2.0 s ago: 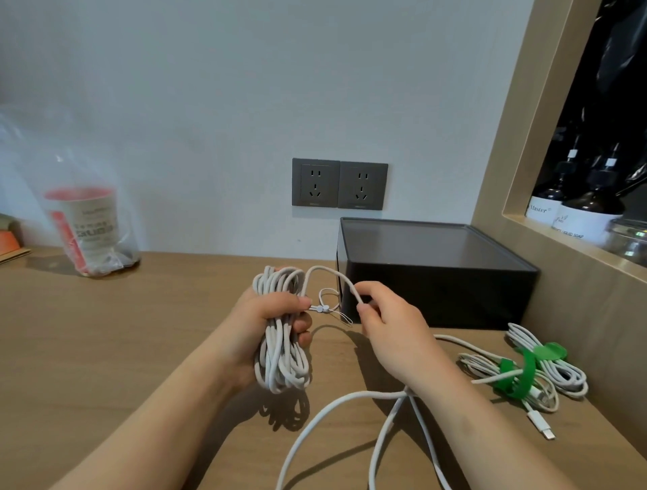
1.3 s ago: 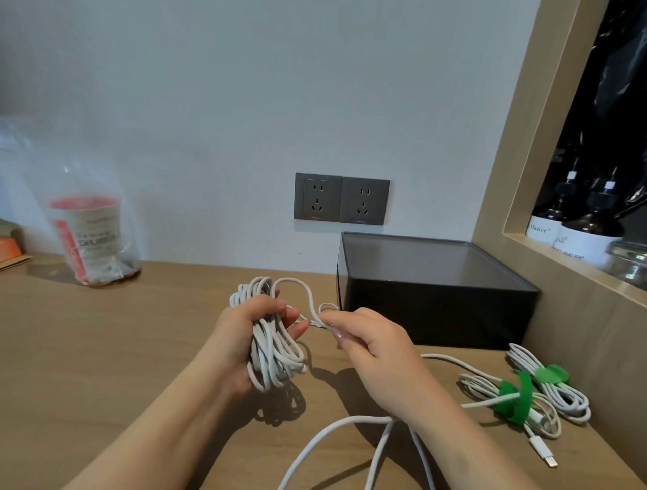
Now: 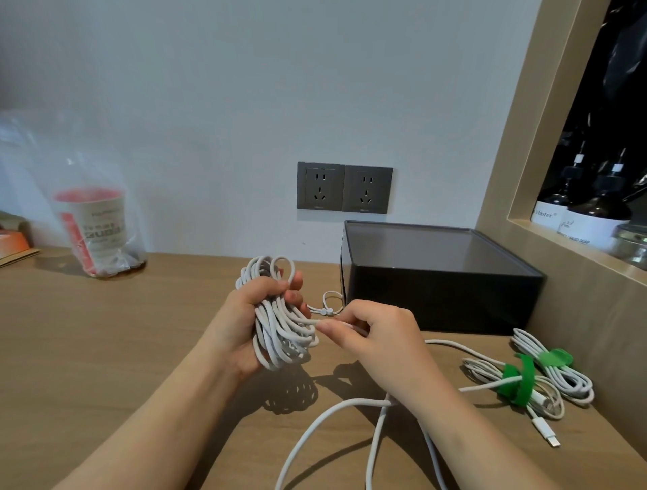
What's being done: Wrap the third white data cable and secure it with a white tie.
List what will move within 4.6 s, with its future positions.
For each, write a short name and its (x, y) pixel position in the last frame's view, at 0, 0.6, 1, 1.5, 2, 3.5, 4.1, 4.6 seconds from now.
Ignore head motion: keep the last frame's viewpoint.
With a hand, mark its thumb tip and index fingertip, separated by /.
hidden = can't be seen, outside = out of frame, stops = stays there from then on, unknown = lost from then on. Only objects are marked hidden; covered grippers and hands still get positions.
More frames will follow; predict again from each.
long white data cable: (276, 315) (256, 301) (255, 303) (248, 305) (246, 302) (305, 341) (300, 335) (283, 304)
white cable bundle with loose-ended green tie: (518, 385) (518, 385) (535, 389) (532, 396) (548, 399) (537, 405) (537, 405) (490, 392)
left hand: (293, 287)/(307, 283) (270, 263)/(267, 273) (267, 276)/(263, 273) (265, 277)/(258, 278) (257, 276)/(255, 271) (336, 339)/(331, 305) (328, 313)/(318, 286) (299, 281)/(272, 251)
right hand: (314, 320)/(327, 333) (331, 321)/(342, 337) (389, 281)/(387, 300) (338, 325)/(340, 277) (397, 293)/(406, 300) (343, 292)/(338, 302) (341, 294)/(347, 282) (279, 335)/(283, 306)

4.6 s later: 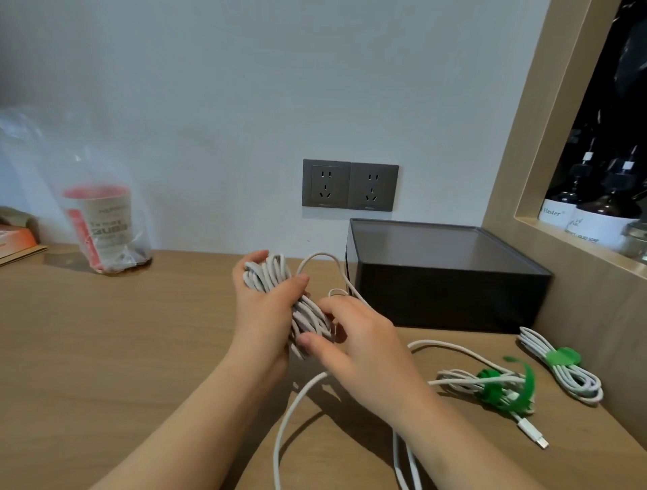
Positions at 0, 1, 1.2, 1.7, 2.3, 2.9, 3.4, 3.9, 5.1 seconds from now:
long white data cable: (290, 301) (289, 308) (289, 313) (287, 313) (290, 310) (301, 341) (297, 313) (296, 320) (289, 309)
white cable bundle with loose-ended green tie: (500, 390) (481, 384) (481, 384) (481, 384) (481, 384) (481, 384) (510, 423) stops
left hand: (306, 278)/(279, 248) (284, 258)/(296, 279) (280, 263)/(289, 280) (276, 266)/(276, 270) (294, 280)/(273, 268) (332, 309)/(324, 282) (309, 285)/(289, 258) (308, 288)/(297, 258) (295, 278)/(278, 253)
right hand: (287, 331)/(290, 302) (299, 342)/(299, 312) (298, 347)/(298, 319) (298, 348)/(302, 309) (296, 321)/(291, 299) (338, 292)/(339, 255) (345, 295)/(332, 285) (331, 309)/(307, 300) (324, 311)/(341, 325)

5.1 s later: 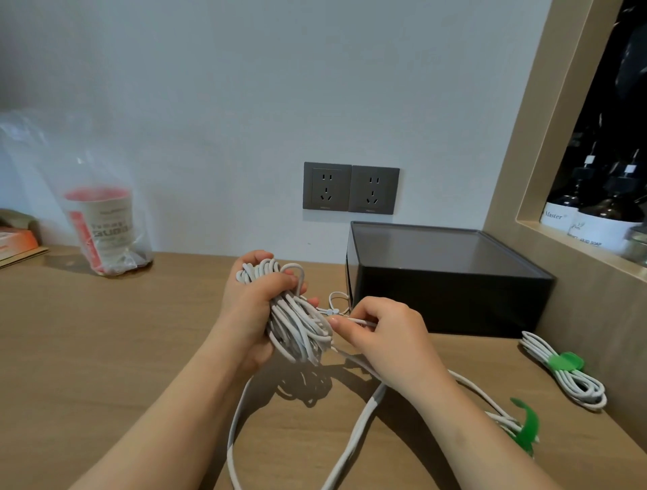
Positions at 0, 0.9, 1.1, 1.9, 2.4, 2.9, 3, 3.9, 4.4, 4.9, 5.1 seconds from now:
long white data cable: (289, 312) (290, 315) (295, 307) (300, 299) (335, 280) (288, 306) (286, 310) (305, 323) (309, 326) (288, 308) (272, 300)
white cable bundle with loose-ended green tie: (514, 427) (514, 427) (498, 431) (500, 439) (496, 438) (496, 438) (496, 438) (481, 440) (494, 440) (463, 443) (470, 450)
left hand: (296, 281)/(278, 255) (296, 281)/(287, 265) (303, 284)/(279, 259) (326, 281)/(322, 284) (317, 266)/(336, 265) (315, 293)/(311, 295) (312, 298)/(307, 297) (330, 305)/(319, 293) (332, 313)/(326, 289) (307, 280)/(312, 281) (295, 267)/(283, 274)
right hand: (324, 314)/(341, 328) (326, 312)/(319, 333) (289, 332)/(296, 306) (301, 329)/(304, 283) (340, 300)/(343, 290) (295, 331)/(292, 296) (294, 333)/(289, 297) (341, 294)/(341, 250) (332, 295)/(323, 263) (326, 308)/(332, 324) (358, 299)/(361, 314)

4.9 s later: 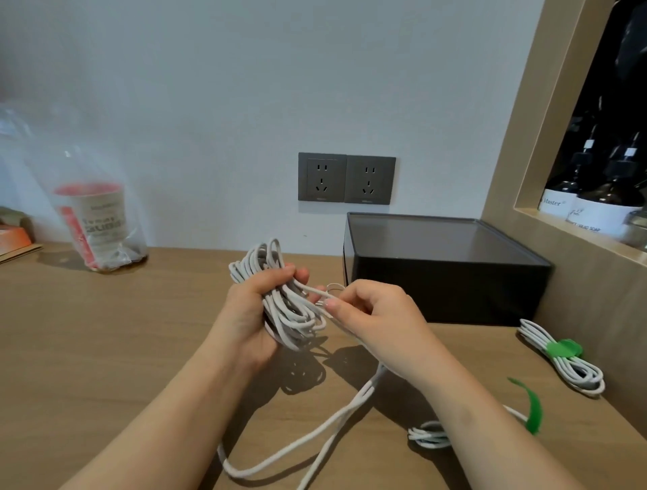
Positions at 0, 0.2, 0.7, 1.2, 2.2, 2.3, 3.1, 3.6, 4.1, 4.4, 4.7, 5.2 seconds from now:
long white data cable: (283, 299) (266, 291) (251, 288) (248, 289) (270, 299) (266, 294) (280, 252) (264, 226) (263, 288) (269, 293) stops
white cable bundle with loose-ended green tie: (460, 430) (467, 437) (480, 435) (480, 435) (474, 442) (477, 448) (438, 362) (408, 354) (370, 341) stops
left hand: (301, 270)/(307, 272) (288, 257)/(276, 265) (262, 256)/(256, 265) (253, 268)/(238, 271) (285, 270)/(281, 277) (291, 263)/(281, 272) (298, 222)/(293, 227) (271, 192)/(269, 195) (281, 257)/(280, 263) (284, 258)/(284, 267) (294, 267)/(292, 261) (288, 268)/(292, 261)
right hand: (321, 299)/(328, 315) (353, 289)/(357, 304) (391, 272)/(403, 302) (352, 385)/(356, 377) (359, 353)/(367, 355) (379, 320)/(380, 327) (402, 246)/(396, 214) (444, 195)/(426, 178) (346, 247)/(332, 282) (407, 255)/(390, 251) (336, 267)/(333, 280) (301, 308)/(299, 306)

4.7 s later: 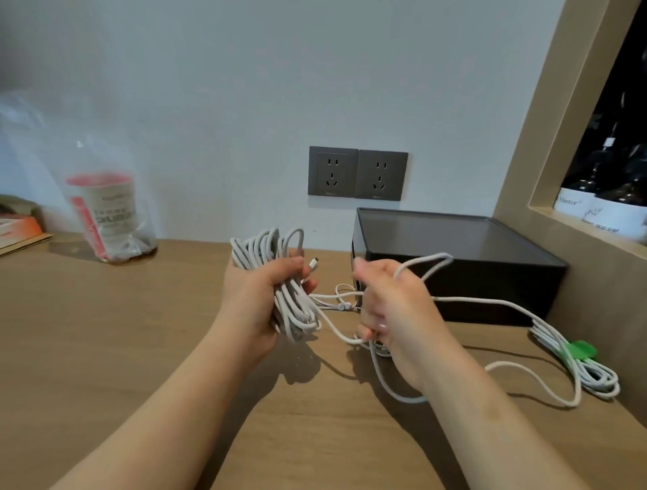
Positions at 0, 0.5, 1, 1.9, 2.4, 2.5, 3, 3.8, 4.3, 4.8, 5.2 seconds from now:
long white data cable: (281, 287) (281, 286) (313, 315) (231, 267) (240, 264) (249, 271) (299, 310) (313, 313) (309, 311) (317, 322) (311, 319)
left hand: (306, 262)/(305, 256) (300, 264)/(304, 257) (342, 308)/(335, 279) (239, 238)/(235, 244) (259, 227)/(251, 235) (267, 239)/(262, 240) (334, 299)/(331, 292) (339, 306)/(329, 277) (340, 300)/(328, 270) (365, 319)/(353, 296) (349, 313)/(347, 291)
right hand: (350, 264)/(346, 277) (314, 304)/(312, 303) (353, 264)/(350, 265) (426, 249)/(470, 226) (372, 260)/(357, 289) (360, 276)/(355, 297) (353, 286)/(350, 283) (357, 273)/(352, 265) (358, 269)/(352, 259) (349, 273)/(352, 265) (349, 273)/(351, 251)

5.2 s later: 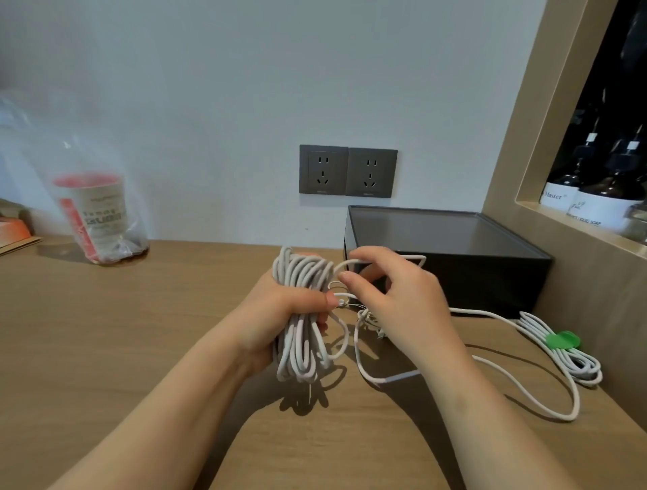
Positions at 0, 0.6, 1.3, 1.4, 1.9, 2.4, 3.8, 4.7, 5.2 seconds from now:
long white data cable: (302, 315) (277, 295) (278, 305) (275, 306) (270, 294) (282, 301) (275, 293) (224, 271) (252, 275)
white cable bundle with loose-ended green tie: (371, 321) (415, 316) (435, 307) (435, 307) (385, 319) (414, 307) stops
left hand: (338, 308)/(337, 287) (303, 268)/(305, 264) (311, 284)/(301, 283) (311, 281)/(301, 282) (302, 272)/(297, 271) (306, 284)/(313, 274) (298, 269)/(304, 259) (238, 239)/(236, 244) (272, 251)/(266, 235)
right hand: (338, 269)/(341, 247) (309, 304)/(303, 299) (338, 274)/(341, 236) (344, 281)/(339, 279) (382, 246)/(361, 265) (352, 262)/(339, 267) (312, 280)/(299, 280) (350, 254)/(322, 277) (325, 273)/(307, 273)

